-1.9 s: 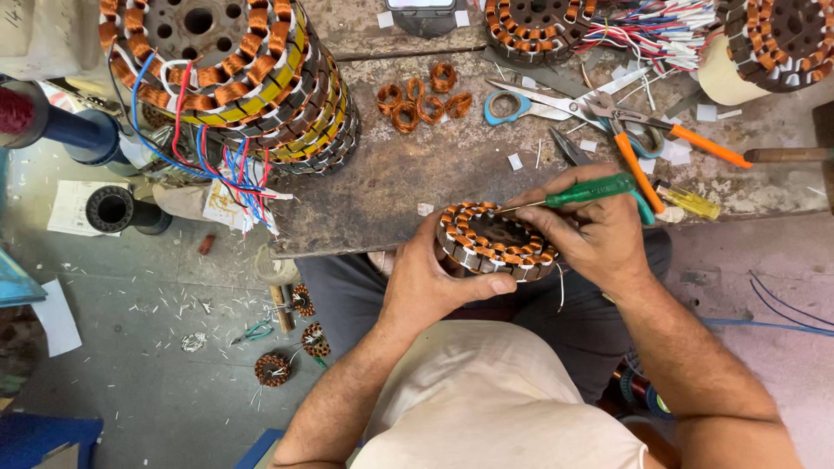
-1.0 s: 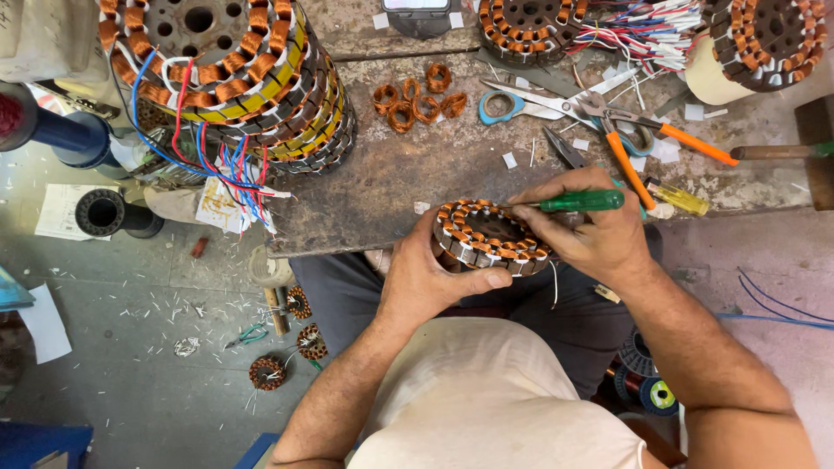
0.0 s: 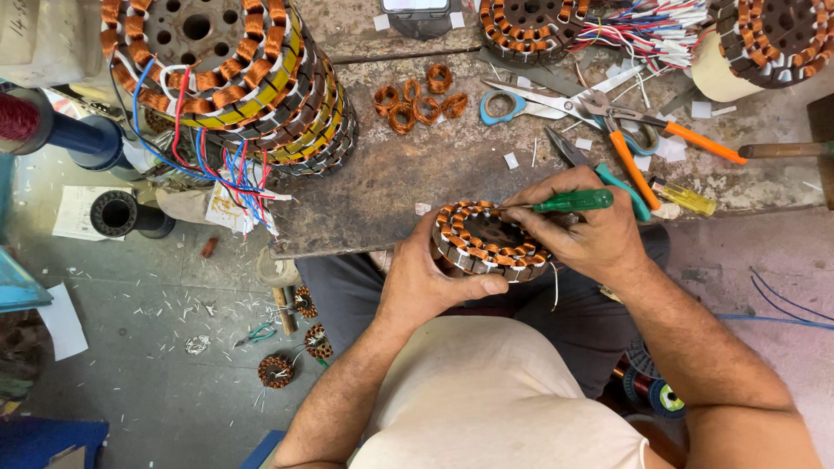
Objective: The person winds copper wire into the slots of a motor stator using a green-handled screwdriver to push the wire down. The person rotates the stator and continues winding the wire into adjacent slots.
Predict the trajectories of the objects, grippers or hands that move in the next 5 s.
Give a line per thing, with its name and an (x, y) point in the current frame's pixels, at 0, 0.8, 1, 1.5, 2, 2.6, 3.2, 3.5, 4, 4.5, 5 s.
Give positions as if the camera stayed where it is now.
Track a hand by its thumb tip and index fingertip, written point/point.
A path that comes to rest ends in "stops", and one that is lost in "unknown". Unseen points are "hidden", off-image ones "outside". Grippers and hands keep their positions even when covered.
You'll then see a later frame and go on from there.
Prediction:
copper-wound motor stator: (490, 241) (489, 241) (490, 242) (488, 242) (488, 242) (487, 244) (485, 245) (498, 257) (505, 264) (501, 248) (483, 198)
green-handled screwdriver: (558, 203) (562, 204) (562, 209) (560, 219) (580, 226) (576, 209) (571, 216) (563, 232) (546, 248) (537, 254) (531, 239)
left hand: (503, 289)/(461, 212) (500, 288)/(464, 212) (499, 289)/(462, 214) (488, 289)/(462, 214) (476, 285)/(454, 216) (478, 287)/(457, 218) (477, 290)/(455, 216) (505, 321)/(463, 212) (518, 332)/(472, 208) (512, 312)/(463, 187) (450, 249)/(473, 145)
right hand: (517, 215)/(534, 198) (520, 217)/(535, 203) (520, 220)/(537, 206) (524, 227)/(526, 218) (533, 233)/(535, 231) (531, 218)/(538, 210) (524, 214)/(527, 208) (516, 229)/(515, 209) (502, 242)/(504, 227) (496, 228)/(502, 215) (492, 204)/(499, 197)

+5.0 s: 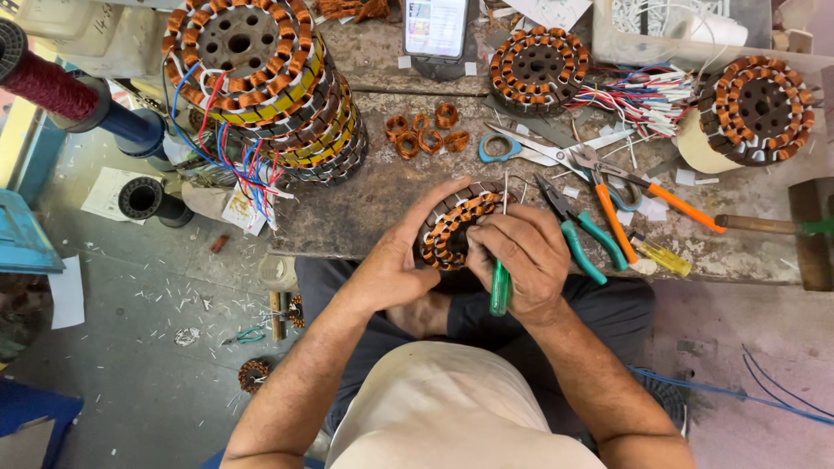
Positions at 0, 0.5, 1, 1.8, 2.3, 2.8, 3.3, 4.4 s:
copper-wound motor stator: (464, 229) (462, 223) (466, 206) (468, 197) (471, 198) stops
green-handled screwdriver: (500, 271) (504, 267) (512, 253) (499, 236) (499, 237) (498, 234) (497, 234) (603, 229)
left hand: (431, 271)/(462, 182) (441, 245)/(454, 169) (457, 213)/(447, 153) (463, 208)/(456, 163) (466, 208)/(459, 164) (464, 205)/(451, 163) (466, 204)/(454, 160) (467, 206)/(465, 165)
right hand: (472, 236)/(476, 229) (474, 239)/(480, 228) (475, 222)/(492, 207) (474, 196)/(487, 192) (476, 195)/(491, 192) (477, 195)/(493, 190) (481, 193)/(494, 190) (565, 205)/(576, 189)

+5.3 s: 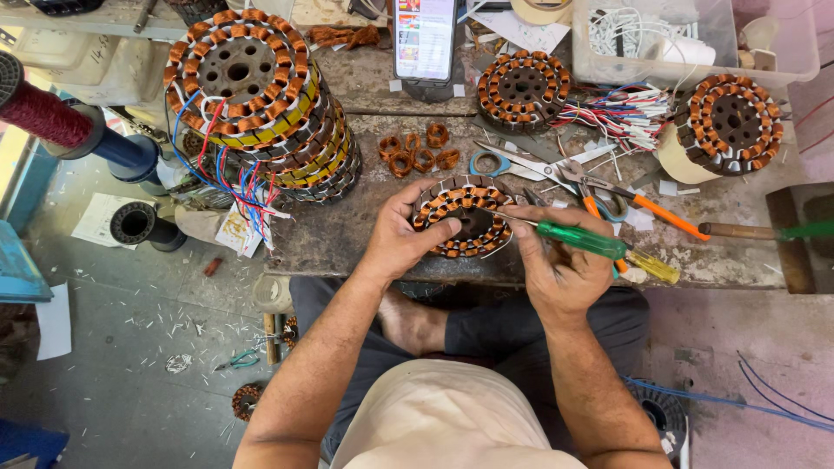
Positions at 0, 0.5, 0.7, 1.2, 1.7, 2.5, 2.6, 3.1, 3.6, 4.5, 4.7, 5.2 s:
green-handled screwdriver: (563, 233) (538, 218) (536, 205) (548, 192) (553, 188) (562, 196) (567, 192) (576, 227) (503, 271) (511, 243) (516, 246) (530, 251)
right hand: (519, 227)/(554, 211) (500, 212)/(532, 194) (500, 206)/(530, 178) (507, 200)/(536, 166) (513, 200)/(542, 169) (518, 205)/(545, 173) (521, 201)/(549, 171) (537, 222)/(554, 205) (474, 225)/(486, 211) (480, 209)/(490, 200) (485, 215)/(494, 205) (495, 221)/(504, 212)

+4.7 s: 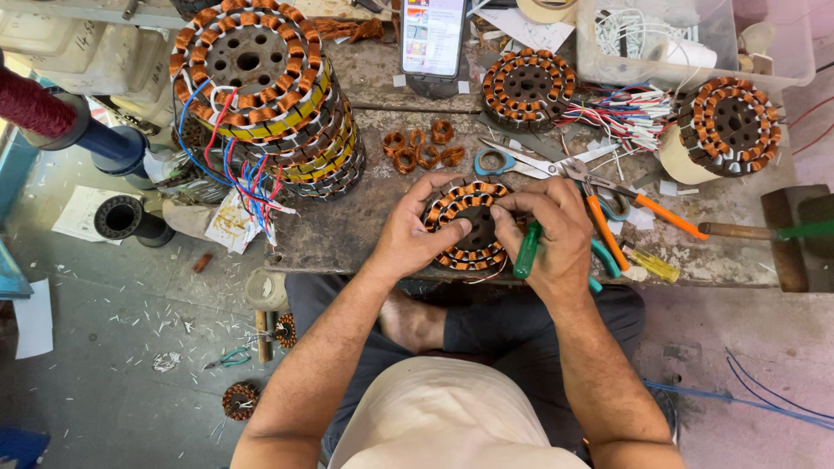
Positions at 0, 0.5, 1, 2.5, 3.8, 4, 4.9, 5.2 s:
green-handled screwdriver: (528, 245) (542, 250) (561, 251) (568, 241) (562, 189) (563, 209) (555, 233) (541, 248)
left hand: (468, 227)/(464, 182) (463, 229)/(458, 183) (463, 218)/(455, 181) (463, 225)/(443, 190) stops
right hand: (496, 213)/(506, 203) (506, 219)/(516, 210) (514, 220)/(525, 204) (517, 226)/(538, 212) (517, 198)/(529, 183) (516, 211)/(527, 198) (508, 229)/(514, 218) (499, 236)/(511, 226)

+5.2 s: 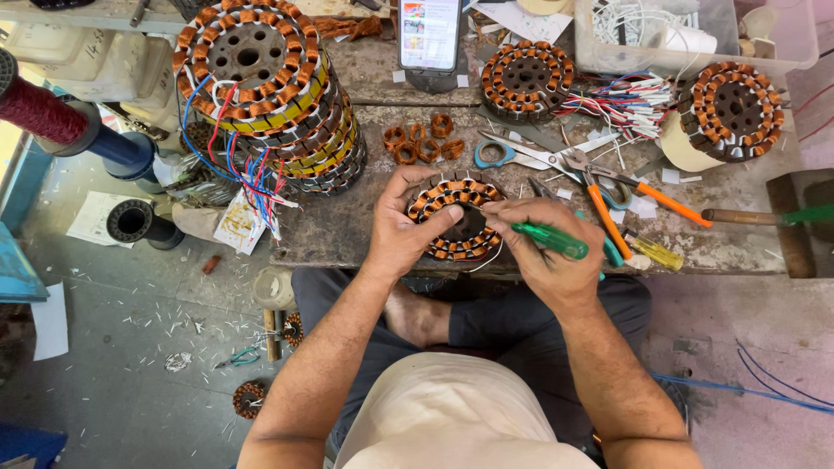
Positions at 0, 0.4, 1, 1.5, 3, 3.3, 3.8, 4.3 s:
green-handled screwdriver: (537, 233) (505, 277) (543, 202) (536, 195) (546, 202) (559, 207) (557, 218) (544, 165)
right hand: (496, 223)/(506, 212) (478, 237)/(486, 234) (504, 203)/(520, 183) (494, 197)/(509, 175) (500, 209)/(513, 188) (511, 208)/(518, 196) (508, 207)/(518, 190) (546, 199)/(561, 167)

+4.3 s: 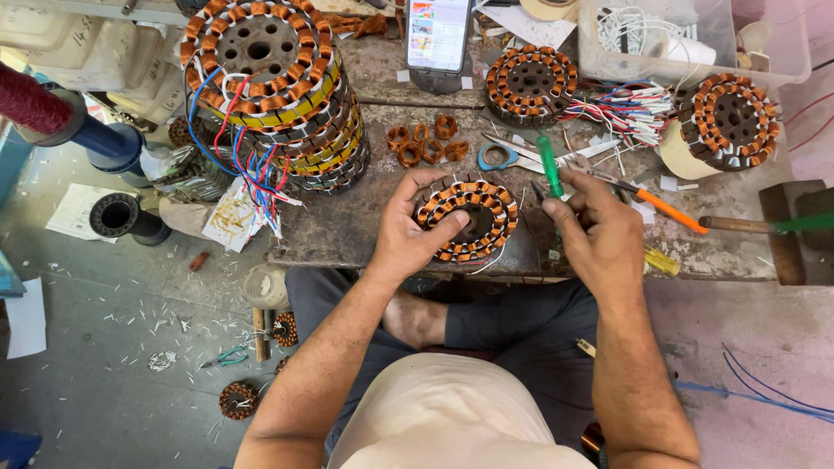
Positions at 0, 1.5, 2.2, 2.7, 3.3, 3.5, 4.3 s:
green-handled screwdriver: (550, 172) (532, 199) stops
right hand: (550, 205)/(565, 174) (481, 224)/(493, 222) (483, 212)/(497, 213) (484, 216)/(498, 215) (480, 220)/(489, 210) (480, 220)/(491, 209) (542, 227)/(553, 206)

